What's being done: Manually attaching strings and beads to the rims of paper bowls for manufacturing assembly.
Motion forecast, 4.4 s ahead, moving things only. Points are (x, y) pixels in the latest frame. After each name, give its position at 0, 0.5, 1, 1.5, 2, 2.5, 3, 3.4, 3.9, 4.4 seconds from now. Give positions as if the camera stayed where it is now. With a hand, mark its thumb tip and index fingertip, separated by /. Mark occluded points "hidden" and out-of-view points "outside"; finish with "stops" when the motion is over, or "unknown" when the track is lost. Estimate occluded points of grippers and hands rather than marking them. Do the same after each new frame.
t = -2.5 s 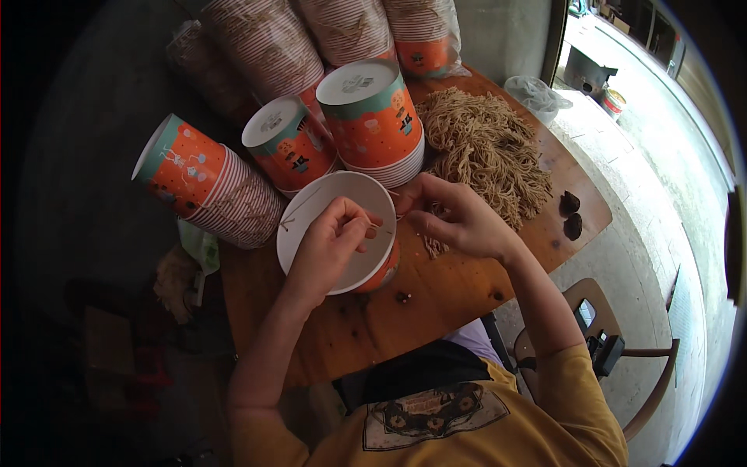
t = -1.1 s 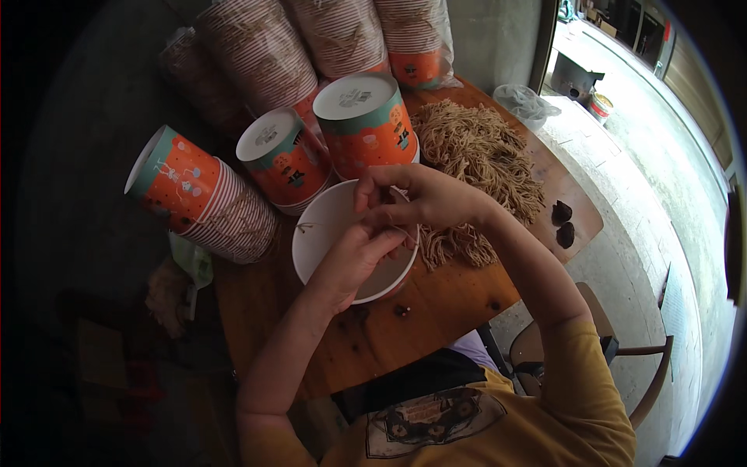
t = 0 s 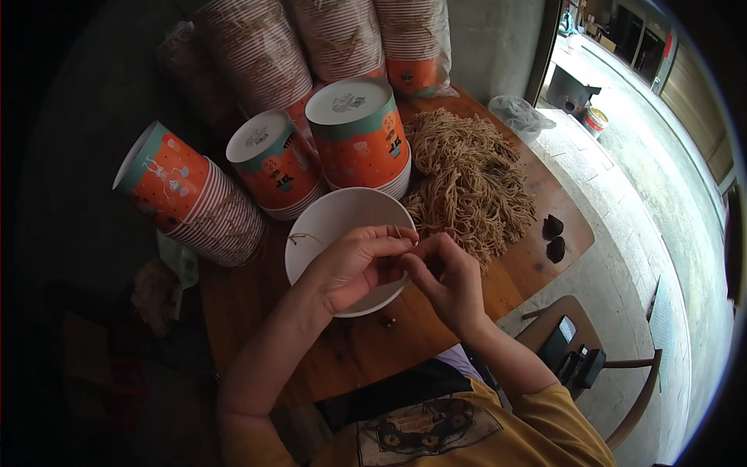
orange and teal paper bowl: (351, 251) (352, 251) (331, 262) (324, 264) (329, 269) (333, 268) (335, 261) stops
piece of tan string: (402, 237) (413, 236) (382, 269) (369, 277) (383, 278) (379, 275) (390, 267) (389, 258) stops
left hand: (403, 241)/(413, 236) (406, 250)/(412, 241) (384, 298)/(393, 297) (364, 284)/(376, 278) (375, 295)/(381, 277) (378, 299)/(375, 277) (379, 294)/(389, 263) (357, 282)/(373, 255) (389, 289)/(392, 279) (386, 292)/(387, 278)
right hand: (405, 262)/(418, 258) (431, 236)/(412, 215) (394, 276)/(388, 269) (386, 280)/(387, 267) (396, 271)/(394, 264) (391, 297)/(393, 281) (400, 298)/(407, 287) (402, 293)/(409, 286) stops

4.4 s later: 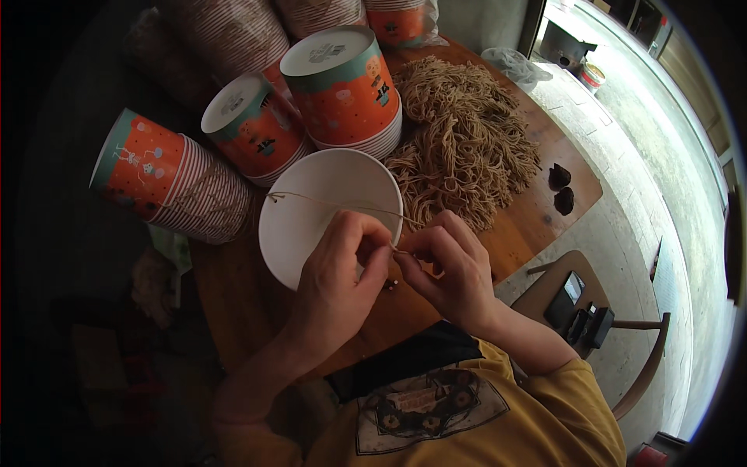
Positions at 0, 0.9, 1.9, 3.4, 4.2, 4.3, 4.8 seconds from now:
left hand: (384, 253)/(384, 237) (374, 250)/(386, 227) (384, 248)/(385, 238) (382, 245)/(374, 198) (380, 241)/(373, 209) stops
right hand: (403, 259)/(413, 250) (401, 248)/(410, 249) (397, 253)/(407, 251) (398, 245)/(400, 246) (398, 245)/(407, 227) (397, 247)/(406, 230) (393, 246)/(401, 237)

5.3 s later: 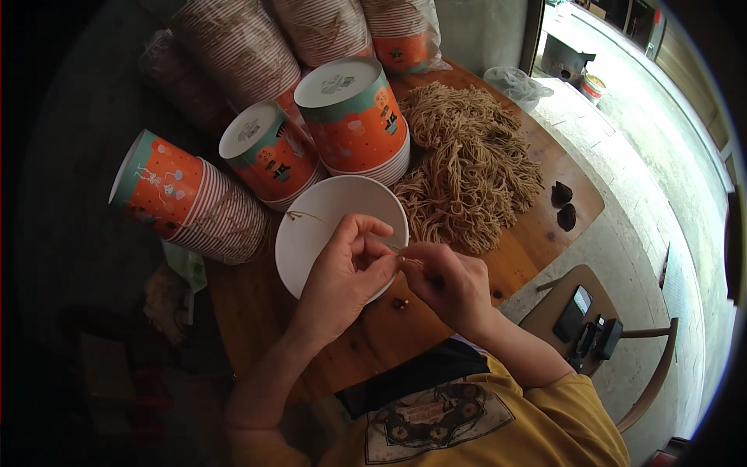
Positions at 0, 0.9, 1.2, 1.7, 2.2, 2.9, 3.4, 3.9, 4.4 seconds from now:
piece of tan string: (394, 250) (400, 252) (404, 252) (407, 253) (397, 242) (397, 238) (398, 239) (390, 235) (385, 213)
left hand: (394, 262)/(388, 233) (398, 265)/(396, 250) (397, 265)/(395, 255) (396, 262)/(393, 257) (394, 260)/(388, 248) (387, 257)/(380, 248) (384, 254)/(379, 245) (395, 292)/(381, 260) (384, 280)/(382, 252)
right hand: (411, 266)/(412, 254) (416, 260)/(417, 255) (420, 260)/(421, 254) (409, 274)/(414, 252) (413, 269)/(411, 255) (416, 272)/(422, 257) (418, 275)/(423, 265) (430, 270)/(435, 263) (433, 262)/(431, 253)

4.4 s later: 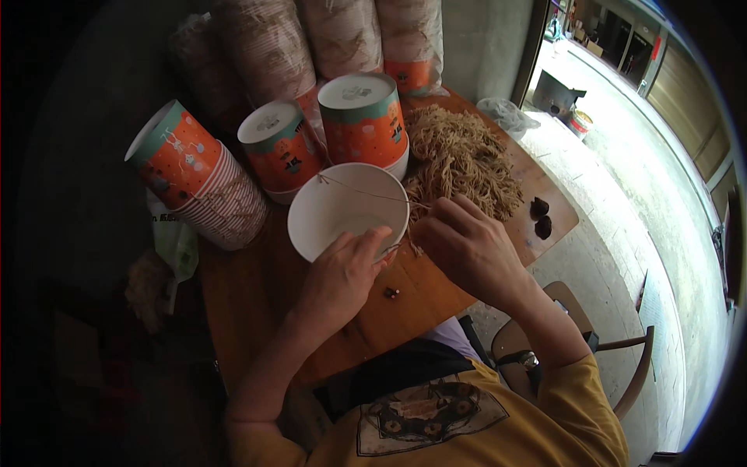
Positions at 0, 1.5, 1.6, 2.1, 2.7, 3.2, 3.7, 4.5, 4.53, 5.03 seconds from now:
orange and teal paper bowl: (349, 217) (261, 209) (224, 165) (146, 129) (174, 141) (174, 152) stops
orange and teal paper bowl: (363, 121) (363, 121) (363, 121) (363, 121) (363, 119) (370, 118) (340, 17) (344, 212) stops
piece of tan string: (391, 200) hidden hidden (202, 123) hidden hidden hidden hidden hidden hidden
left hand: (381, 264)/(383, 237) (194, 132)/(208, 123) (141, 113)/(163, 101) (133, 146)/(96, 135) (153, 144)/(120, 143) (162, 170)/(131, 166) (267, 120)/(285, 105) (339, 255)/(339, 243) (341, 256)/(341, 244) (351, 256)/(354, 245)
right hand: (428, 245)/(427, 236) (332, 256)/(307, 150) (261, 154)/(261, 86) (186, 49)/(197, 72) (350, 118)/(358, 79) (346, 100)/(355, 83) (355, 8)/outside (472, 170)/(476, 168) (473, 171)/(477, 170) (464, 187)/(466, 177)

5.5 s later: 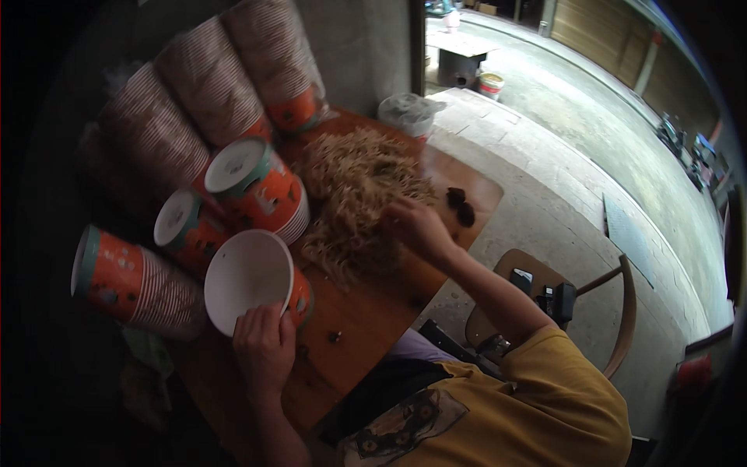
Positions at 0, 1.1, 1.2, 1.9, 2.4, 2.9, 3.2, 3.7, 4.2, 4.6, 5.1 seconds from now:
piece of tan string: hidden (365, 304) (365, 311) (413, 358) (320, 320) (298, 292) (277, 292) (286, 289) (295, 293) (298, 291) (293, 281)
left hand: (284, 314)/(280, 307) (398, 362)/(404, 340) (402, 372)/(409, 350) (432, 383)/(446, 365) (270, 328)/(266, 310) (271, 304)/(266, 284) (266, 302)/(264, 278) (277, 303)/(275, 278) (289, 304)/(285, 279) (293, 304)/(288, 280) (290, 287)/(293, 289)
right hand: (387, 223)/(391, 220) (403, 406)/(388, 401) (411, 416)/(394, 414) (361, 335)/(360, 337) (328, 320)/(332, 319) (304, 292)/(308, 288) (286, 295)/(290, 288) (290, 294)/(300, 286) (300, 295)/(307, 291) (302, 294)/(309, 290) (300, 283)/(306, 288)

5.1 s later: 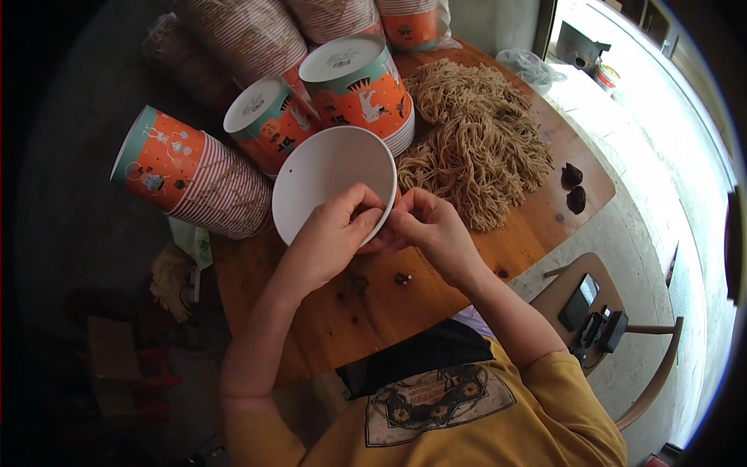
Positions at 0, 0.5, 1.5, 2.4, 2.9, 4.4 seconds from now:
piece of tan string: (383, 204) (382, 190) (397, 187) (400, 195) (407, 193) (414, 190)
left hand: (377, 210)/(378, 213) (366, 184)/(365, 180) (387, 191)/(394, 191) (392, 192)/(404, 198) (396, 192)/(406, 199) (395, 201)/(400, 190)
right hand: (390, 209)/(395, 216) (390, 203)/(392, 189) (362, 167)/(359, 163) (415, 156)/(407, 145) (418, 188)/(415, 175) (419, 204)/(414, 180)

